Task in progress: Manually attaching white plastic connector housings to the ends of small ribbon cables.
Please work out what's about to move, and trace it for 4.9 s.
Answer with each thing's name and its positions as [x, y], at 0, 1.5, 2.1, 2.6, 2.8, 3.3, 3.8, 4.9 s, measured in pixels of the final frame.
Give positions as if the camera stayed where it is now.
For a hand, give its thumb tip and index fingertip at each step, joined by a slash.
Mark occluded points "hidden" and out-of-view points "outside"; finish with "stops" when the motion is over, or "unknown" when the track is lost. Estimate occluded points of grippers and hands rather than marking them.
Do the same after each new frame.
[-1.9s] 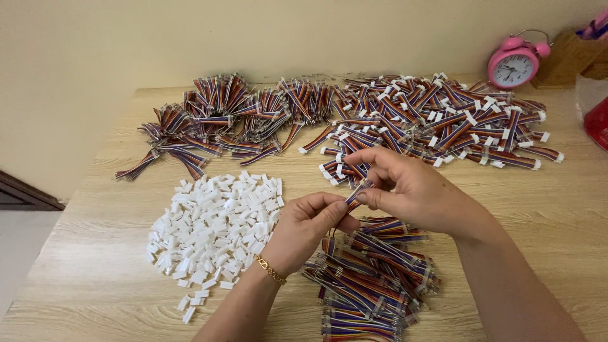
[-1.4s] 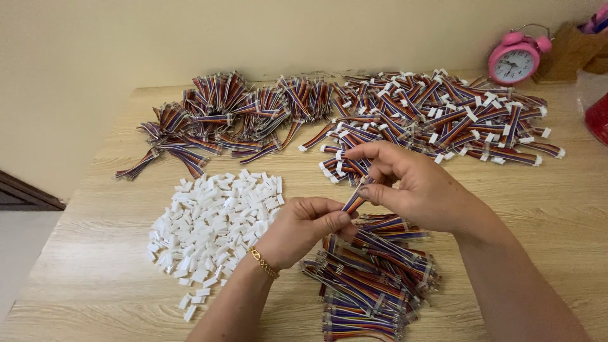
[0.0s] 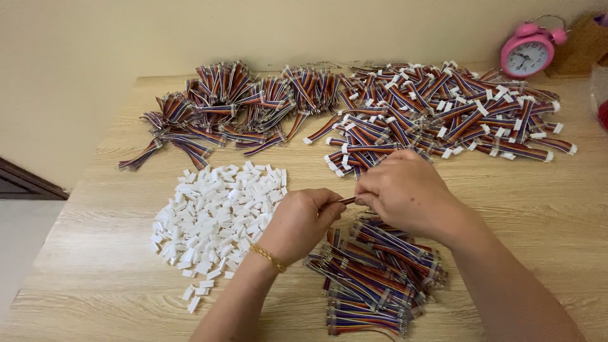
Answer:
multicolored ribbon cable: [348, 200] [345, 180] [345, 178] [344, 177] [344, 177] [341, 182] stops
left hand: [339, 210]/[341, 210] [338, 186]/[338, 181] [334, 185]/[336, 181] [329, 180]/[336, 182] [332, 181]/[335, 180] [330, 184]/[333, 186] [330, 181]/[331, 183] [330, 180]/[338, 186]
right hand: [360, 196]/[367, 200] [351, 184]/[348, 190] [354, 183]/[348, 190] [356, 185]/[351, 189] [354, 185]/[350, 190] [353, 189]/[351, 199] stops

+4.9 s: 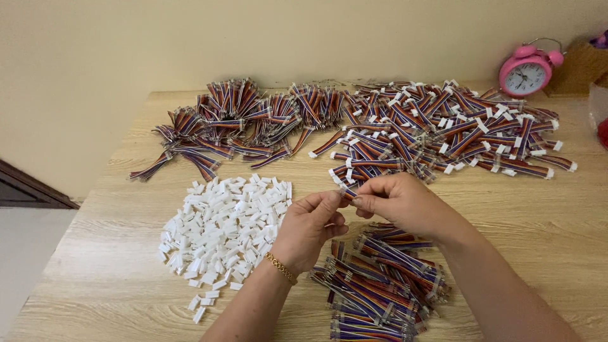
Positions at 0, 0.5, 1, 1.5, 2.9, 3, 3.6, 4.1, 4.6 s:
multicolored ribbon cable: [350, 195] [355, 205] [352, 196] [347, 194] [358, 183] [360, 182] [355, 183] [352, 187] [349, 195]
left hand: [336, 192]/[343, 199] [348, 200]/[348, 202] [349, 203]/[347, 197] [342, 197]/[342, 196] [298, 192]/[295, 182] [298, 187]/[293, 176] [302, 201]/[304, 189] [301, 206]/[302, 201] [326, 197]/[324, 187]
right hand: [357, 203]/[355, 211] [361, 211]/[360, 220] [359, 203]/[355, 211] [352, 201]/[349, 210] [364, 185]/[361, 190] [367, 184]/[364, 191] [364, 190]/[362, 198] [361, 193]/[358, 200] [355, 201]/[354, 209]

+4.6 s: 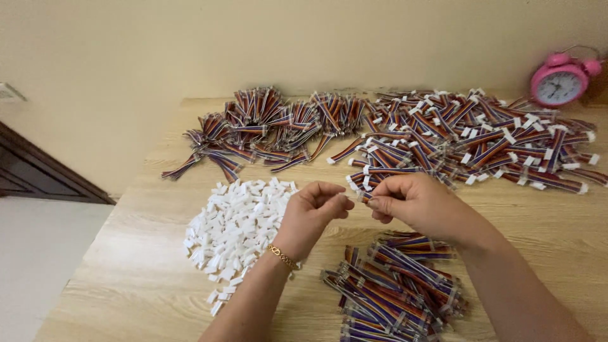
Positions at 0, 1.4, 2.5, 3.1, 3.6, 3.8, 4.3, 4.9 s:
left hand: [344, 199]/[343, 190] [341, 200]/[349, 190] [347, 207]/[351, 195] [348, 208]/[352, 195] [346, 207]/[354, 203] stops
right hand: [373, 205]/[371, 213] [371, 212]/[369, 219] [372, 213]/[372, 223] stops

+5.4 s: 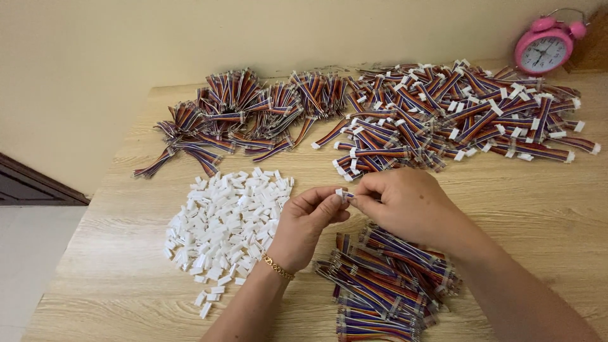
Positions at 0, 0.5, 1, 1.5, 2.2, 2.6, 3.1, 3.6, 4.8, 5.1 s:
multicolored ribbon cable: [351, 196] [352, 196] [353, 197] [353, 199] [354, 200] [353, 199] [351, 202] [350, 200] [393, 141] [368, 141]
white plastic connector housing: [340, 194] [342, 195] [342, 195] [344, 198] [346, 198] [344, 197] [343, 200] [344, 199] [386, 119] [367, 126]
left hand: [335, 197]/[341, 191] [338, 200]/[344, 190] [344, 200]/[349, 191] [344, 202]/[350, 196] [344, 204]/[349, 194] [343, 201]/[348, 192] [339, 203]/[345, 195] [342, 204]/[348, 194] [325, 192]/[327, 173] [344, 203]/[348, 186]
right hand: [365, 201]/[362, 213] [365, 202]/[368, 211] [368, 196]/[370, 211] [369, 199]/[369, 214] [366, 202]/[368, 212] [364, 197]/[364, 215] [362, 200]/[362, 214] [360, 198]/[361, 209] [399, 138]/[393, 126] [436, 219]/[428, 210]

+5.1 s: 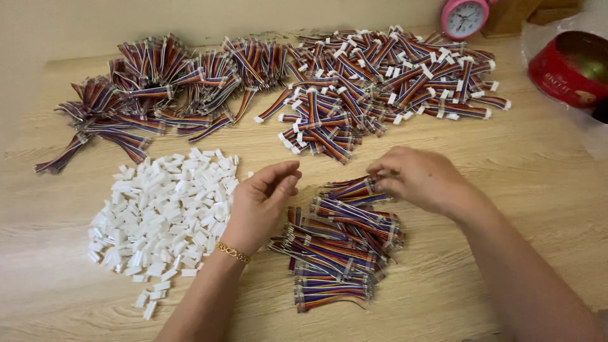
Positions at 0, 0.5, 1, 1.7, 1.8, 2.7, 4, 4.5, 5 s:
multicolored ribbon cable: [350, 183] [352, 175] [331, 170] [298, 181] [298, 179] [310, 180] [309, 189] [301, 178] [291, 170]
left hand: [294, 179]/[297, 162] [293, 178]/[297, 161] [332, 202]/[319, 171] [303, 190]/[307, 190] [300, 188]/[304, 185] [304, 196]/[312, 198] [303, 199]/[306, 201] [296, 183]/[298, 175] [286, 174]/[289, 168]
right hand: [383, 184]/[375, 177] [380, 175]/[375, 165] [342, 174]/[333, 158] [309, 173]/[290, 150] [309, 171]/[289, 149] [321, 164]/[304, 140] [326, 181]/[333, 191] [314, 176]/[311, 190] [301, 177]/[297, 188]

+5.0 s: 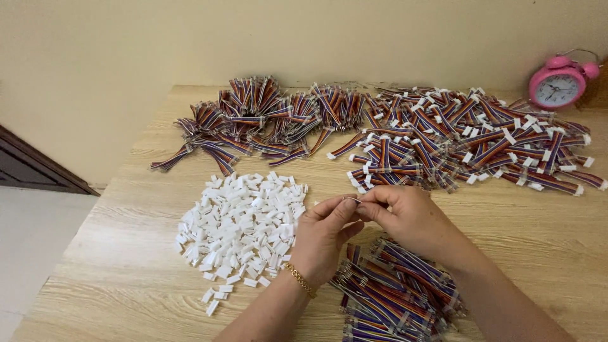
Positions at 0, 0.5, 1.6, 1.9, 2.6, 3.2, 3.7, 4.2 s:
left hand: [352, 202]/[354, 198] [347, 203]/[356, 199] [340, 201]/[345, 199] [342, 201]/[353, 199] [337, 199]/[347, 201] [338, 191]/[348, 190] [351, 202]/[354, 205] [337, 193]/[354, 205]

